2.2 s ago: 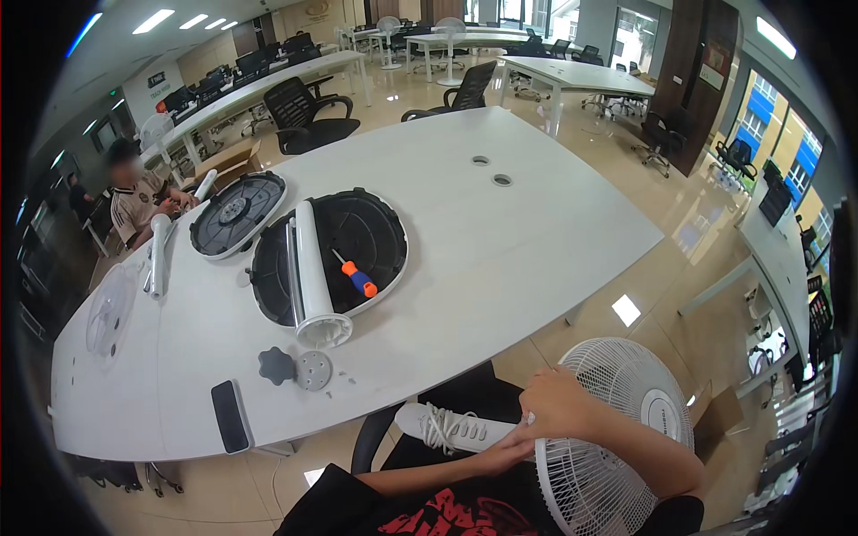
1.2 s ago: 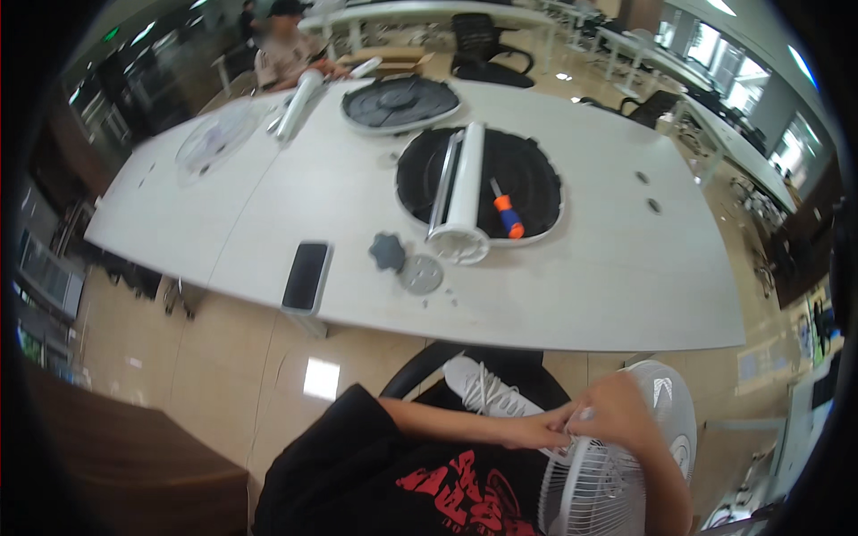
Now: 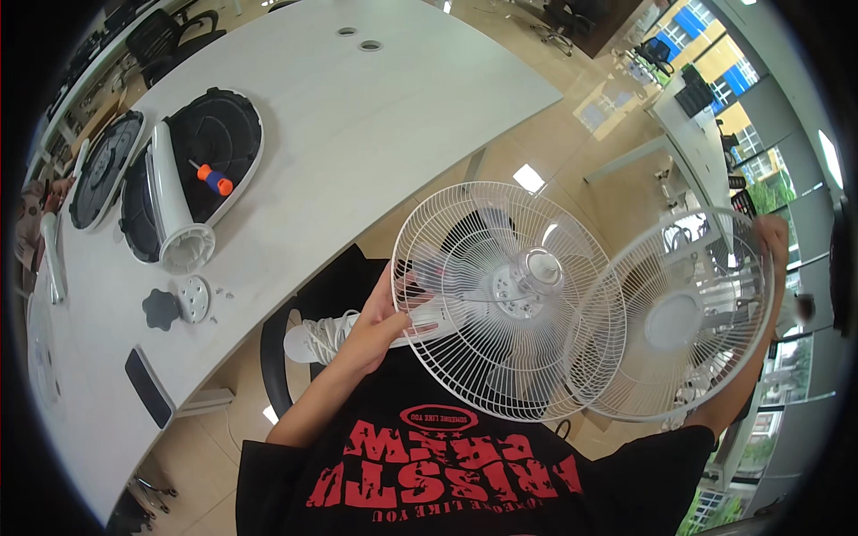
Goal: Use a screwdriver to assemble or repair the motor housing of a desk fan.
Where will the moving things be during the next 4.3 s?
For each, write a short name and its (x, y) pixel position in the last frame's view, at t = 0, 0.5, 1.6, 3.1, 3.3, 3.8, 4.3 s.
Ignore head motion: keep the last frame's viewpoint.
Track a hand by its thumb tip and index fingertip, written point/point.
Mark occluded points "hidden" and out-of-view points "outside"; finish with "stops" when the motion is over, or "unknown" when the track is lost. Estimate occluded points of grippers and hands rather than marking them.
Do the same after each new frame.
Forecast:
white front fan grille: (674, 319) (688, 228) (431, 103) (435, 73) stops
white fan head with rear grille and neck: (509, 300) (503, 297) (505, 303) (524, 318) (527, 325) stops
white blade lock cap: (543, 265) (535, 263) (547, 281) (551, 294) stops
clear plastic fan blade: (534, 275) (525, 272) (535, 287) (539, 307) (538, 311) (548, 316) (545, 312)
left hand: (406, 326)/(396, 256) (409, 324)/(397, 256) (410, 335)/(396, 265) (407, 333)/(400, 263) (396, 291)/(372, 225) (525, 345)/(540, 286) (522, 329)/(536, 281)
right hand: (756, 212)/(749, 217) (805, 167)/(803, 155) (457, 180)/(471, 153) (545, 307)/(551, 281) (537, 311)/(547, 286) (545, 314)/(562, 298) (544, 305)/(561, 298)

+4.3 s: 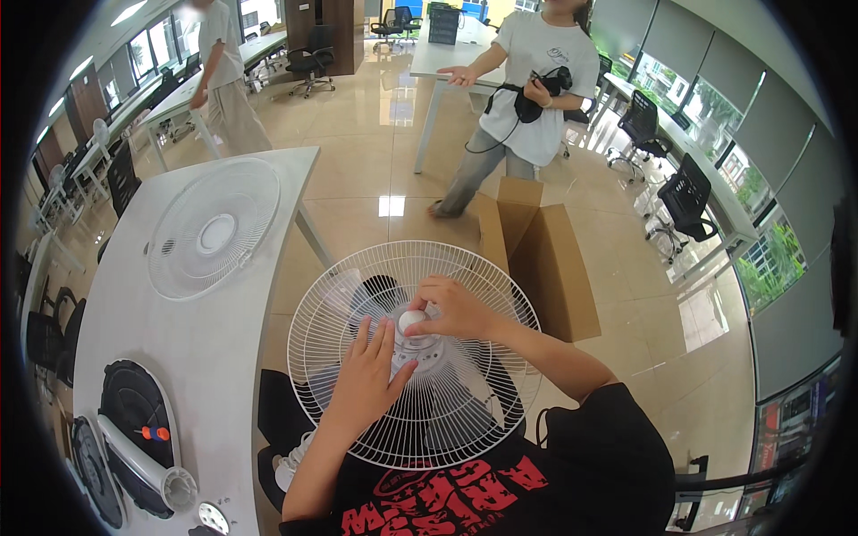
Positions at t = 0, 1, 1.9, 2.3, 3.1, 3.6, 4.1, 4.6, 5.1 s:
white fan head with rear grille and neck: (414, 355) (385, 348) (368, 354) (362, 354) (372, 354) stops
white blade lock cap: (413, 323) (377, 316) (361, 319) (353, 317) (370, 325) (371, 326) (372, 328) stops
clear plastic fan blade: (416, 338) (382, 328) (366, 330) (357, 327) (366, 332) (372, 335) stops
left hand: (410, 367)/(386, 324) (386, 358)/(351, 324) (377, 359)/(336, 328) (371, 357)/(329, 327) unknown
right hand: (408, 335)/(421, 314) (376, 251)/(375, 238) (351, 219)/(346, 211) (358, 300)/(342, 297) (366, 292)/(362, 298) (384, 336)/(369, 315) (388, 341)/(360, 321) (390, 340)/(366, 323) (382, 338)/(369, 308)

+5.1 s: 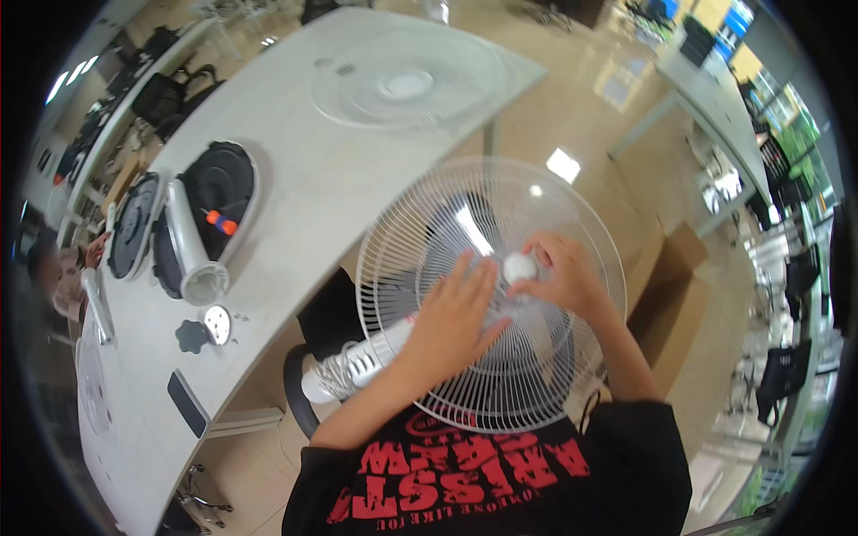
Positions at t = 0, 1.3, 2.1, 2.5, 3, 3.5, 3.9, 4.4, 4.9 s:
white blade lock cap: (519, 269) (524, 266) (523, 267) (523, 266) (525, 255) (518, 252) (515, 254) (521, 253) (523, 250)
right hand: (513, 286)/(522, 250) (535, 242)/(535, 247) (530, 250)/(531, 252) (530, 256)/(533, 254) (529, 252)/(527, 241) (520, 265)/(515, 241) (515, 271)/(514, 241) (526, 256)/(522, 241) (532, 255)/(526, 235)

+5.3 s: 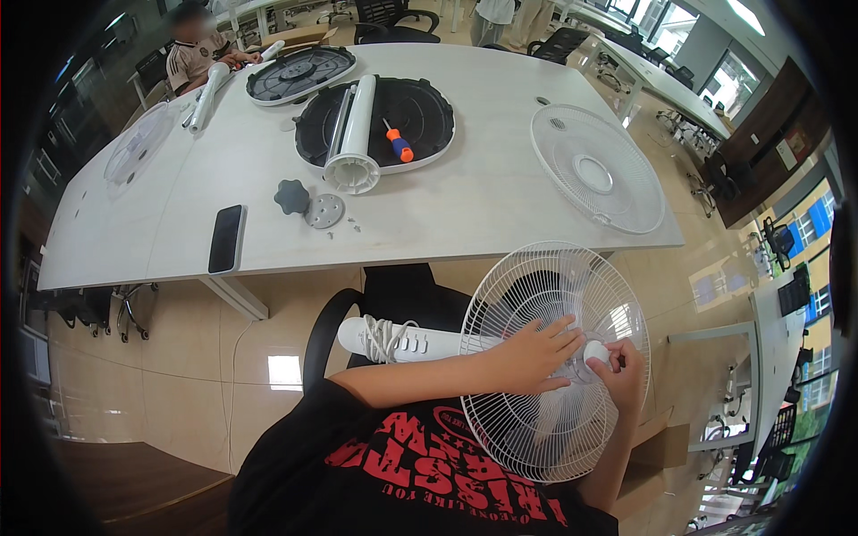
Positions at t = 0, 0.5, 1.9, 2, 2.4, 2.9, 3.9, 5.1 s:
white fan head with rear grille and neck: (556, 362) (556, 361) (557, 360) (556, 361) (556, 359) (557, 355) (551, 333) (545, 334)
white blade lock cap: (595, 354) (597, 356) (594, 352) (594, 352) (593, 348) (594, 343) (590, 317) (587, 316)
clear plastic fan blade: (585, 361) (586, 361) (585, 357) (585, 358) (584, 355) (583, 351) (577, 327) (575, 329)
right hand: (590, 365)/(601, 342) (606, 360)/(609, 345) (595, 357)/(603, 341) (595, 357)/(602, 341) (590, 355)/(604, 330) (587, 356)/(601, 336) (585, 337)/(596, 314) (586, 330)/(595, 309)

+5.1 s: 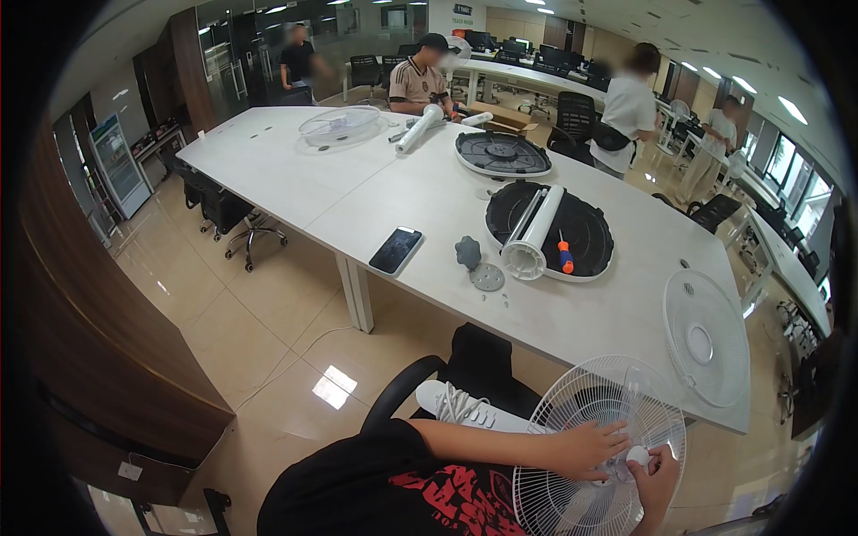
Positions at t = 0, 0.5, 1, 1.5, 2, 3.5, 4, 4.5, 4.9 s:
clear plastic fan blade: (625, 460) (622, 460) (624, 461) (623, 462) (621, 473) (620, 475) stops
left hand: (602, 478)/(625, 441) (597, 477)/(622, 439) (598, 477)/(622, 439) (598, 483)/(626, 445) (627, 475)/(635, 450) (628, 474)/(651, 456) (624, 476)/(647, 469) (626, 478)/(644, 479) (625, 477)/(644, 465)
right hand: (631, 468)/(647, 453) (623, 469)/(645, 457) (626, 466)/(643, 454) (623, 469)/(644, 458) (619, 491)/(646, 454) (617, 491)/(642, 458) (613, 489)/(638, 461) stops

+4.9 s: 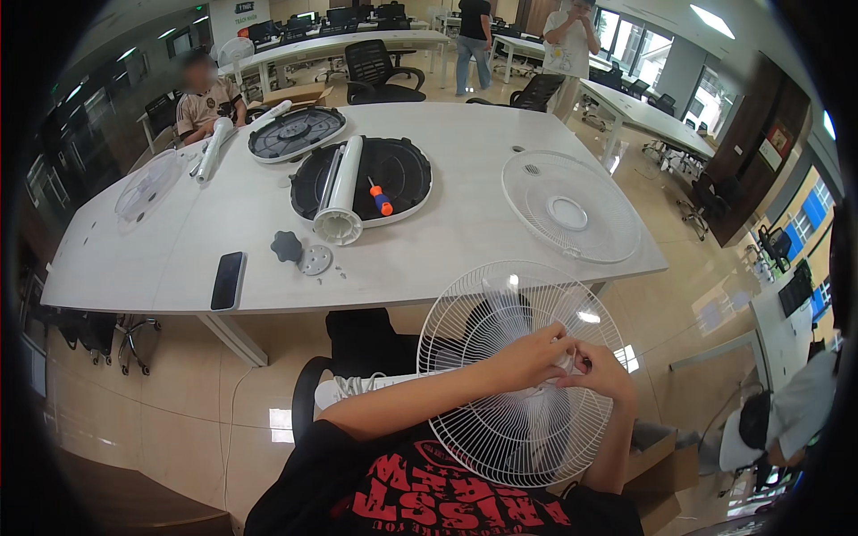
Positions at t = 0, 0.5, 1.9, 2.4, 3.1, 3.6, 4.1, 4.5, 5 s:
white blade lock cap: hidden hidden (281, 278) (298, 274) stops
clear plastic fan blade: (552, 377) (561, 369) (540, 356) (545, 363) (543, 362) (533, 369) (541, 364) stops
left hand: (558, 373)/(569, 353) (561, 363)/(582, 352) (296, 268)/(289, 260) (484, 403)/(496, 356) (489, 420)/(511, 378) (484, 416)/(507, 376) (484, 416)/(510, 377) (476, 411)/(505, 375) (537, 380)/(549, 333)
right hand: (556, 389)/(565, 355) (564, 389)/(567, 346) (549, 383)/(557, 334) (547, 396)/(558, 339) (576, 356)/(584, 333) (585, 341)/(596, 370) (582, 354)/(605, 372) (584, 360)/(604, 372) (572, 367)/(578, 367)

